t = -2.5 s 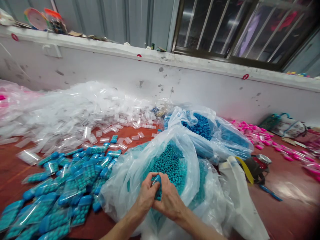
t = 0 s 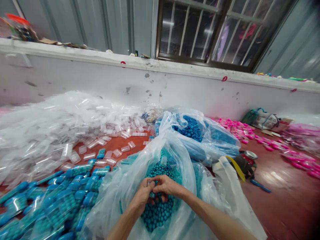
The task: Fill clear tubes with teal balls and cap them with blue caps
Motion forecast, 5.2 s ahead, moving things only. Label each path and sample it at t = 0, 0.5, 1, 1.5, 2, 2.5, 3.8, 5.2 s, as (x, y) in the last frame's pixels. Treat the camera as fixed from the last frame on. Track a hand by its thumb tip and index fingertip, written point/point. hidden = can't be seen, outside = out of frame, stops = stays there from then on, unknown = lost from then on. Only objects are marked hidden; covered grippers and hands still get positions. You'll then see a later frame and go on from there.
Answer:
clear tube with teal balls: (151, 187) (149, 199) (145, 194) (147, 197) (139, 195) (143, 199) (151, 205) (152, 217)
blue cap: hidden hidden hidden hidden hidden hidden (161, 203) (150, 202)
large plastic bag of teal balls: (156, 190) (158, 191) (158, 198) stops
left hand: (156, 178)/(157, 180) (154, 188)/(152, 189) (149, 182)/(147, 181) (152, 189)/(150, 185) (144, 184)/(143, 180) (148, 191)/(148, 186) (153, 201)/(153, 186) (154, 205)/(155, 196)
right hand: (153, 191)/(148, 186) (181, 160)/(178, 157) (178, 171)/(171, 167) (167, 165)/(161, 161) (171, 172)/(166, 171) (159, 184)/(158, 186) (157, 190)/(161, 207) (148, 227)/(147, 195)

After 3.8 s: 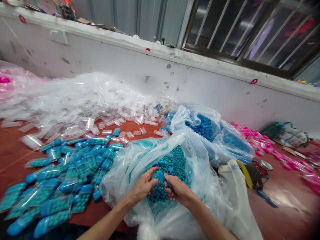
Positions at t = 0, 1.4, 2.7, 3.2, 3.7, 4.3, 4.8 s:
clear tube with teal balls: (157, 182) (157, 191) hidden hidden hidden hidden hidden
blue cap: (166, 183) (157, 179) hidden hidden hidden hidden hidden
clear tube with teal balls: hidden hidden hidden hidden hidden (151, 173) (148, 182)
left hand: (160, 179)/(160, 169) (161, 182)/(161, 176) (159, 166)/(162, 160) unknown
right hand: (164, 171)/(166, 186) (153, 198)/(155, 174) (170, 161)/(171, 155) (168, 160)/(166, 158) (161, 161)/(160, 154) (172, 172)/(170, 173) (161, 174)/(159, 172)

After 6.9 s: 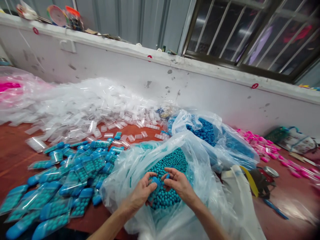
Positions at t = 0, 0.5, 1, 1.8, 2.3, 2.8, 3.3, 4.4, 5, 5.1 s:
clear tube with teal balls: (154, 189) (156, 191) (155, 196) hidden hidden hidden hidden hidden hidden hidden
clear tube with teal balls: hidden hidden hidden hidden hidden hidden hidden (168, 163) (181, 159) (181, 161)
large plastic bag of teal balls: (167, 183) (167, 183) (167, 183) (167, 180) (169, 171) (172, 165) (167, 174) (169, 178) stops
left hand: (159, 182)/(158, 177) (161, 181)/(160, 175) (158, 184)/(157, 182) (137, 167)/(133, 152) (148, 158)/(154, 157) (160, 158)/(165, 159) (140, 148)/(142, 139) (162, 164)/(163, 168) (167, 176)/(172, 167) (165, 173)/(170, 171)
right hand: (164, 180)/(162, 169) (151, 202)/(155, 174) (147, 210)/(152, 179) (160, 166)/(157, 163) unknown

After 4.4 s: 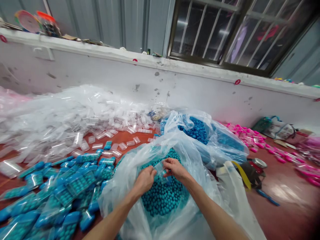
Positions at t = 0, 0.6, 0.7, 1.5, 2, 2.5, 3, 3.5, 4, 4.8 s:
clear tube with teal balls: (161, 170) (175, 163) (175, 164) (161, 179) (153, 189) (151, 192) (147, 193) (146, 195) (147, 195) (148, 197)
blue cap: hidden hidden hidden hidden hidden hidden hidden hidden (159, 178) (151, 187)
left hand: (156, 172)/(156, 176) (162, 183)/(167, 173) (160, 181)/(165, 177) (158, 183)/(164, 176) (160, 184)/(158, 185) (159, 186)/(156, 191) (153, 185)/(151, 186) (150, 190)/(150, 186) (152, 188)/(151, 186) (154, 187)/(153, 182)
right hand: (161, 164)/(161, 165) (177, 161)/(175, 158) (178, 164)/(175, 161) (160, 176)/(161, 177) (160, 186)/(157, 181) (158, 194)/(158, 189) (154, 177)/(155, 169) (158, 179)/(158, 182) (162, 181)/(157, 178) (155, 189)/(152, 196)

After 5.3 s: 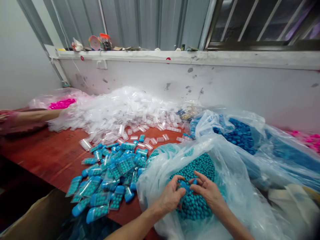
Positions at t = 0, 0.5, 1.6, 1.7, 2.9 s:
left hand: (187, 189)/(186, 181) (187, 185)/(186, 182) (183, 196)/(187, 193) (176, 189)/(180, 182) (182, 188)/(182, 192)
right hand: (190, 183)/(188, 172) (179, 202)/(179, 178) unknown

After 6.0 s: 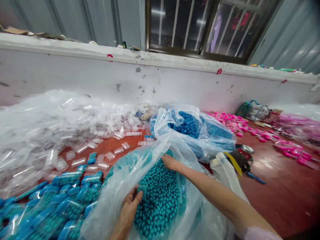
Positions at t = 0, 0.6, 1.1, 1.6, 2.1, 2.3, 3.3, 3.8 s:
clear tube with teal balls: (137, 195) (145, 202) (144, 204) (144, 203) (145, 201) (146, 200) (146, 204) (146, 206)
large plastic bag of teal balls: (154, 193) (154, 193) (154, 193) (154, 199) (154, 193) (155, 193) (152, 203) (152, 203)
left hand: (143, 191)/(141, 187) (147, 198)/(145, 196) (146, 198)/(145, 196) (148, 198)/(145, 195) (149, 196)/(145, 193) (150, 196)/(145, 193) (149, 201)/(147, 199) (149, 200)/(148, 198)
right hand: (165, 165)/(160, 165) (172, 172)/(167, 170) (172, 177)/(168, 171) (188, 178)/(189, 168) (174, 162)/(170, 160) (185, 167)/(181, 166) (165, 176)/(162, 174) (178, 178)/(173, 176)

